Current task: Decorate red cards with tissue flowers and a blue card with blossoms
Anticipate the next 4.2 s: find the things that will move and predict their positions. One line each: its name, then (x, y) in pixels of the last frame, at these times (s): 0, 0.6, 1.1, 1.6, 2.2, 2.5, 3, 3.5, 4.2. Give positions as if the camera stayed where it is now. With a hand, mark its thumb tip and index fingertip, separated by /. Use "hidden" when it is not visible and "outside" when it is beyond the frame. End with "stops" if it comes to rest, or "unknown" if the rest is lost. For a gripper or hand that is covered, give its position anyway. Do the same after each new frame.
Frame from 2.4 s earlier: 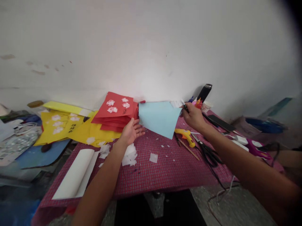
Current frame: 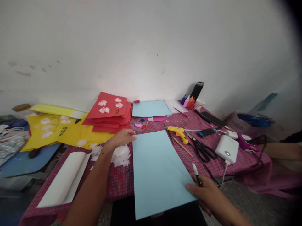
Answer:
light blue paper sheet: (159, 169) (156, 163) (157, 161) stops
black marker with white cap: (198, 178) (192, 171) (183, 126) (174, 123) (166, 120) stops
yellow glue gun: (179, 132) (179, 132) (179, 132) (179, 132) (179, 132) (177, 131) (179, 130) (178, 130) (186, 124)
left hand: (137, 138)/(136, 137) (151, 160)/(154, 146) (151, 163)/(155, 145) unknown
right hand: (184, 182)/(185, 187) (182, 174)/(182, 173) (182, 129)/(180, 131) unknown

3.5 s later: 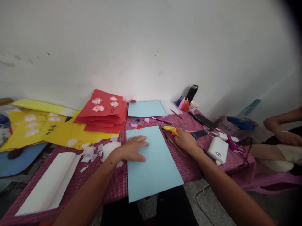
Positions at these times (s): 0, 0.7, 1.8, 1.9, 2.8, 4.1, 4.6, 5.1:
yellow glue gun: (174, 131) (181, 126) (178, 129) (178, 129) (177, 129) (177, 129) (177, 129) (174, 127)
left hand: (144, 162)/(149, 145) (169, 162)/(171, 149) (182, 156)/(180, 147) (179, 158)/(179, 148) (151, 168)/(151, 151) (128, 133)/(131, 134) stops
right hand: (177, 136)/(178, 131) (184, 132)/(183, 126) (179, 133)/(182, 130) (179, 135)/(182, 134) (177, 147)/(173, 149) (177, 140)/(177, 143) (175, 120)/(174, 121) (173, 134)/(175, 135)

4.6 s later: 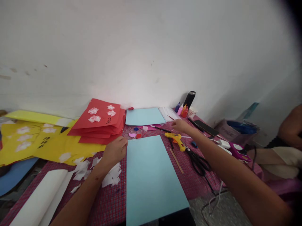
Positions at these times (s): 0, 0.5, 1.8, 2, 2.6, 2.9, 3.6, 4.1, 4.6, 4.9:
black brush pen: (171, 143) (171, 143) (174, 143) (167, 144) (144, 147) (141, 149) (151, 140) stops
left hand: (124, 145)/(126, 147) (125, 146)/(128, 147) (126, 148)/(131, 147) (128, 146)/(133, 143) (131, 141)/(131, 133) (131, 140)/(131, 141) (140, 148)/(140, 153) (139, 148)/(137, 154) (142, 152)/(140, 158) (141, 151)/(139, 159)
right hand: (174, 128)/(173, 129) (173, 143)/(174, 144) (179, 147)/(181, 150) (171, 147)/(171, 147) (149, 153)/(148, 152) (145, 156)/(144, 156) (148, 139)/(147, 145) (149, 139)/(145, 141) (144, 145)/(144, 147) (144, 143)/(145, 148)

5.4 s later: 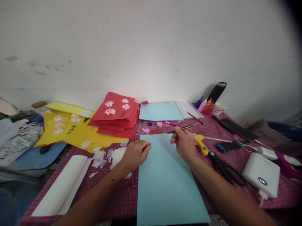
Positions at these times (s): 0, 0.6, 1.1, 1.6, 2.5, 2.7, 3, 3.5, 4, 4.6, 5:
black brush pen: (180, 129) (172, 134) (167, 140) (169, 147) (162, 148) (163, 147) (171, 150) (185, 174) (191, 182) (168, 142) (166, 146)
left hand: (151, 146)/(150, 149) (142, 139)/(141, 141) (143, 148)/(145, 148) (144, 148)/(144, 149) (142, 147)/(144, 147) (142, 147)/(145, 147) (142, 147)/(144, 147) (142, 147)/(144, 148) (142, 147)/(144, 147) (141, 147)/(140, 149) (141, 146)/(141, 148)
right hand: (174, 128)/(175, 135) (168, 134)/(168, 136) (161, 145)/(159, 144) (165, 150)/(161, 147) (158, 149)/(154, 146) (159, 149)/(155, 147) (166, 152)/(163, 152) (180, 179)/(176, 180) (183, 184)/(179, 183) (163, 142)/(161, 141) (162, 147)/(159, 145)

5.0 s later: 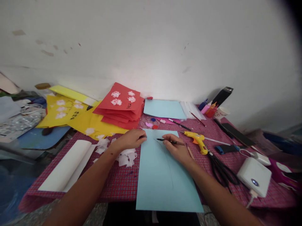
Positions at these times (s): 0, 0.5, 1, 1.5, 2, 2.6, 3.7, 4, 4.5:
black brush pen: (170, 141) (178, 137) (177, 139) (174, 137) (174, 143) (168, 149) (185, 156) (184, 153) (186, 163)
right hand: (167, 141)/(163, 139) (174, 139)/(172, 140) (173, 141)/(170, 142) (171, 139)/(168, 139) (171, 146)/(169, 146) (164, 152)/(159, 152) (179, 157)/(177, 157) (180, 154)/(178, 153) (180, 166)/(177, 165)

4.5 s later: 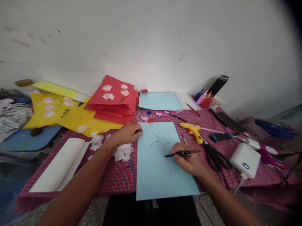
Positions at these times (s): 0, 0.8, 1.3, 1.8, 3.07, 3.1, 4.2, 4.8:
black brush pen: (181, 153) (187, 146) (171, 120) (165, 128) (163, 129) (163, 129) (170, 116) (172, 119)
left hand: (141, 133)/(142, 133) (141, 133)/(141, 134) (146, 134)/(147, 133) (145, 134)/(147, 133) (149, 134)/(151, 133) (149, 134)/(151, 132) (134, 115)/(135, 114) (130, 112)/(133, 118)
right hand: (175, 156)/(173, 156) (180, 147)/(177, 146) (168, 119)/(165, 122) (161, 128)/(159, 128) (159, 130)/(156, 130) (159, 129)/(156, 129) (170, 125)/(167, 120) (170, 121)/(168, 118)

